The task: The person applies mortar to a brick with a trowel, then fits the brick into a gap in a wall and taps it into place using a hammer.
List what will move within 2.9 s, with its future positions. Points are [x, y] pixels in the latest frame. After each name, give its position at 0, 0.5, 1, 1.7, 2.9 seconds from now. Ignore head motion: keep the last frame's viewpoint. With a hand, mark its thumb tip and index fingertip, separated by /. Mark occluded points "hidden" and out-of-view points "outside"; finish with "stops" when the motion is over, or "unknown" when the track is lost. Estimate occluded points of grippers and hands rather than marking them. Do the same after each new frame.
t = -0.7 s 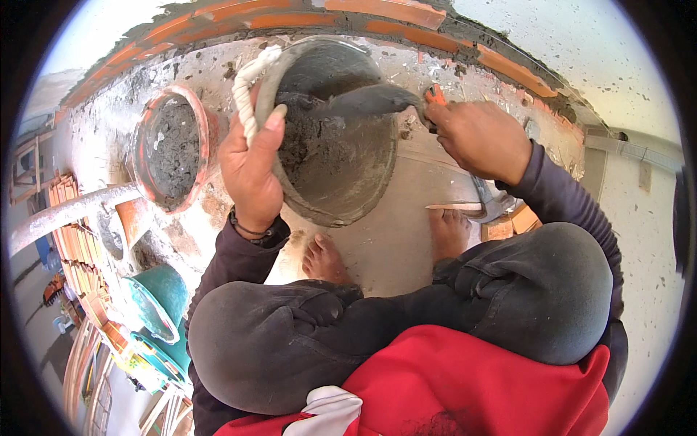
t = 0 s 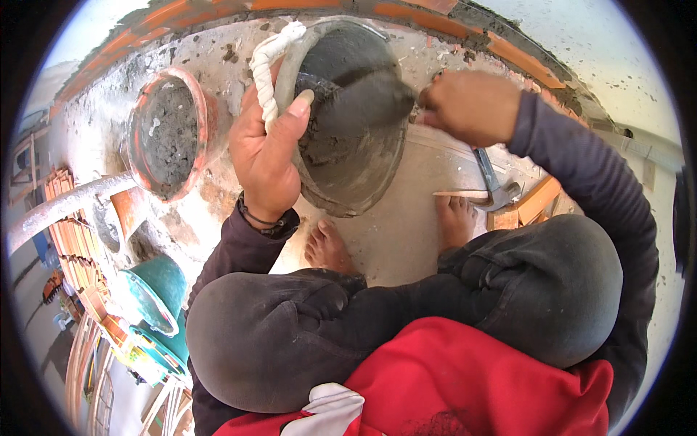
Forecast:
grey mortar bucket with white handle: [340, 118] [340, 115] [303, 98] [285, 88] [262, 76]
trowel with wooden handle: [381, 102] [372, 146] [498, 132] [583, 120] [574, 129]
left hand: [298, 102]/[295, 57] [293, 104]/[286, 59] [202, 88]/[237, 67] [194, 57]/[222, 52] [182, 40]/[221, 37]
right hand: [430, 119]/[441, 107] [415, 150]/[431, 141] [513, 187]/[509, 185] [568, 93]/[566, 96] [564, 129]/[560, 129]

